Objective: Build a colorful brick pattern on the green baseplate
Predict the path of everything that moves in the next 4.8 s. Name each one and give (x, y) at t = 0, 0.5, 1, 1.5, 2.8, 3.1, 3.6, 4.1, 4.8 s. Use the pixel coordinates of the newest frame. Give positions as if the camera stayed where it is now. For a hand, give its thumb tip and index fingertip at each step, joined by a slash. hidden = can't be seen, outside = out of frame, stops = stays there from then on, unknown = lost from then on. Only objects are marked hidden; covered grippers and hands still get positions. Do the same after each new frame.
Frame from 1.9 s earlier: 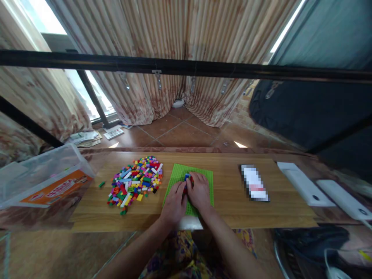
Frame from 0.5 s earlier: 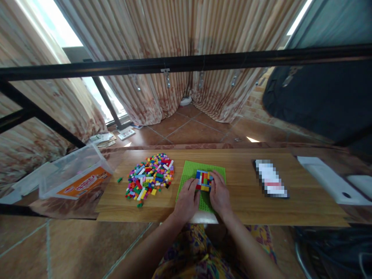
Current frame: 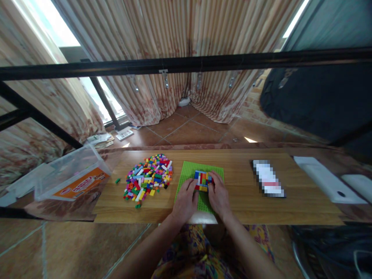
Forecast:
left hand: (195, 193)/(199, 180) (197, 194)/(201, 183) (197, 196)/(199, 182) (199, 197)/(199, 184) (145, 200)/(144, 202) (151, 194)/(150, 191) (116, 183)/(116, 180) (124, 185)/(128, 184) (147, 183)/(153, 176)

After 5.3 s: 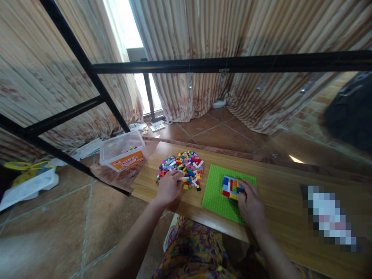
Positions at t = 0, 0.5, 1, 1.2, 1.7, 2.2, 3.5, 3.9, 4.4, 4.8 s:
long white brick: (183, 179) (182, 177) (179, 173) (179, 174) (183, 176) (182, 176) (182, 174) (179, 180) (183, 181) (183, 181)
left hand: (181, 181)/(186, 178) (181, 180)/(184, 177) (181, 177)/(181, 172) (184, 178)/(183, 174) (188, 178)/(188, 175) (186, 177)/(187, 176) (186, 177)/(183, 176) (184, 181)/(182, 178) (166, 168)/(169, 165) (166, 169)/(168, 168)

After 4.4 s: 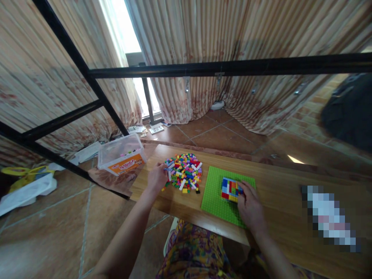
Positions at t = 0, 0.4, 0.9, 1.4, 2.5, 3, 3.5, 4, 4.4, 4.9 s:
long light blue brick: (170, 168) (170, 167) (193, 176) (185, 172) (221, 186) (223, 186) (222, 186) (219, 186) (183, 178) (170, 167)
left hand: (165, 171)/(168, 168) (165, 171)/(167, 171) (194, 177)/(193, 178) (189, 172)/(185, 175) (221, 184)/(222, 185) (222, 187)/(226, 184) (221, 188)/(224, 184) (216, 188)/(220, 184) (182, 179)/(186, 176) (166, 176)/(170, 169)

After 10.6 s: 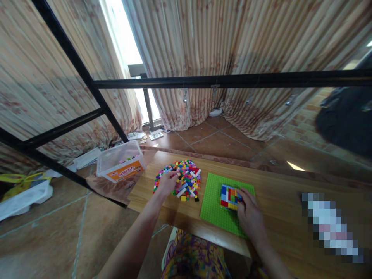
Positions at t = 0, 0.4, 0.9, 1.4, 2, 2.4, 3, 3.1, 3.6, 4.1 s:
long light blue brick: hidden hidden hidden hidden hidden hidden (169, 174) (170, 174) (190, 178) (219, 187)
left hand: (182, 174)/(181, 173) (181, 175)/(180, 173) (173, 180)/(171, 180) (181, 182)/(183, 176) (167, 173)/(169, 169) (168, 177)/(170, 174) (169, 177)/(171, 178) (169, 177)/(171, 178) (188, 181)/(189, 181) (216, 192)/(217, 192)

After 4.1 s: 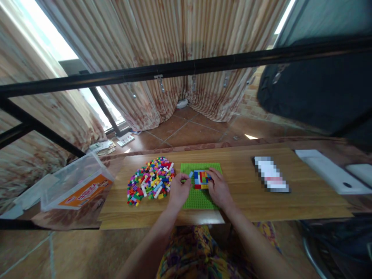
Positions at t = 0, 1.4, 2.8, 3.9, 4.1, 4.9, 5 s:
long light blue brick: (191, 175) (194, 173) (154, 182) hidden hidden hidden hidden
red brick: hidden hidden hidden (165, 160) (177, 166) (192, 170) (192, 170)
left hand: (189, 180)/(190, 180) (191, 178)/(194, 174) (152, 185)/(153, 181) (168, 166)/(171, 166) (178, 169)/(179, 169) (192, 174)/(193, 172) (193, 174)/(193, 172)

